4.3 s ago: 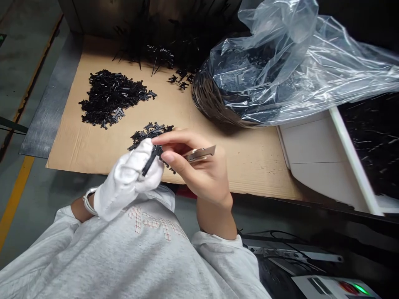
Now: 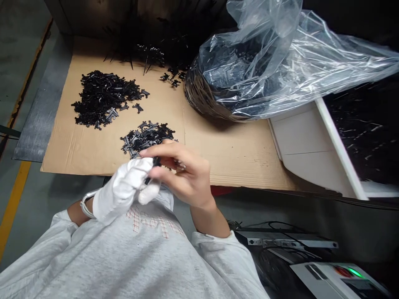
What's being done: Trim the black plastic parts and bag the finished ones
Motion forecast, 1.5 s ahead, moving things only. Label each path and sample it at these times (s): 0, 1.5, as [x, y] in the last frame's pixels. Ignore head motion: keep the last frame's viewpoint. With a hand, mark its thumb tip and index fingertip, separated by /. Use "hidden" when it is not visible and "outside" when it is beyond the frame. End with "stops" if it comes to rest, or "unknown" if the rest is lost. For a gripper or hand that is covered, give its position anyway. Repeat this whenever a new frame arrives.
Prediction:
small metal trimming knife: [174, 166] [164, 159]
black plastic part: [153, 167] [141, 170]
right hand: [145, 179]/[139, 157] [163, 162]/[149, 155]

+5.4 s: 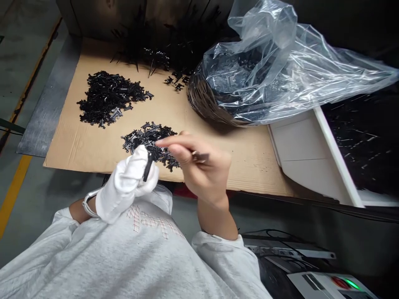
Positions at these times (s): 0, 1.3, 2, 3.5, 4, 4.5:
small metal trimming knife: [197, 156] [186, 150] [171, 116] [176, 153] [177, 159] [170, 156]
black plastic part: [148, 164] [153, 158] hidden hidden hidden hidden
black plastic part: hidden hidden hidden [167, 150] [167, 161] [162, 153]
left hand: [151, 142]/[133, 181] [148, 146]/[147, 163] [141, 151]/[135, 162] [168, 149]/[162, 159] [167, 154]/[163, 172] [162, 145]/[162, 169]
right hand: [165, 149]/[154, 149] [162, 146]/[168, 157] [164, 117]/[165, 128] [171, 162]/[157, 124] [169, 166]/[154, 142] [166, 165]/[148, 134]

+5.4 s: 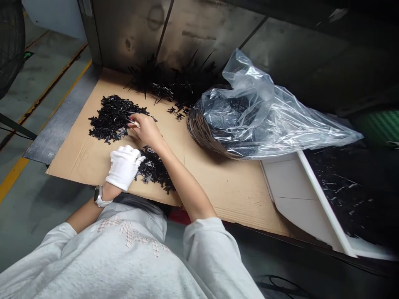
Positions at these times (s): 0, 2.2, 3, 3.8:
small metal trimming knife: [133, 124] [194, 186] [165, 160] [149, 121]
black plastic part: hidden [159, 186] [140, 161] hidden
left hand: [142, 157]/[136, 159] [160, 174]/[143, 200] [142, 163]/[128, 172] [142, 156]/[135, 158]
right hand: [131, 125]/[129, 122] [169, 179]/[155, 174] [148, 156]/[147, 164] [148, 125]/[147, 120]

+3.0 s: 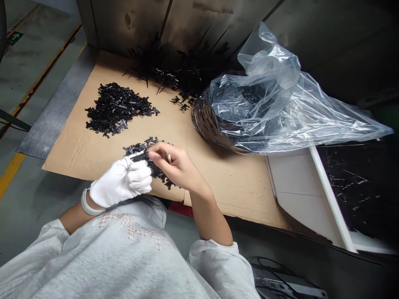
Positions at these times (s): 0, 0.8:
small metal trimming knife: [168, 157] [150, 112]
left hand: [143, 160]/[128, 169] [143, 150]/[136, 152]
right hand: [150, 153]/[149, 161] [150, 116]/[148, 111]

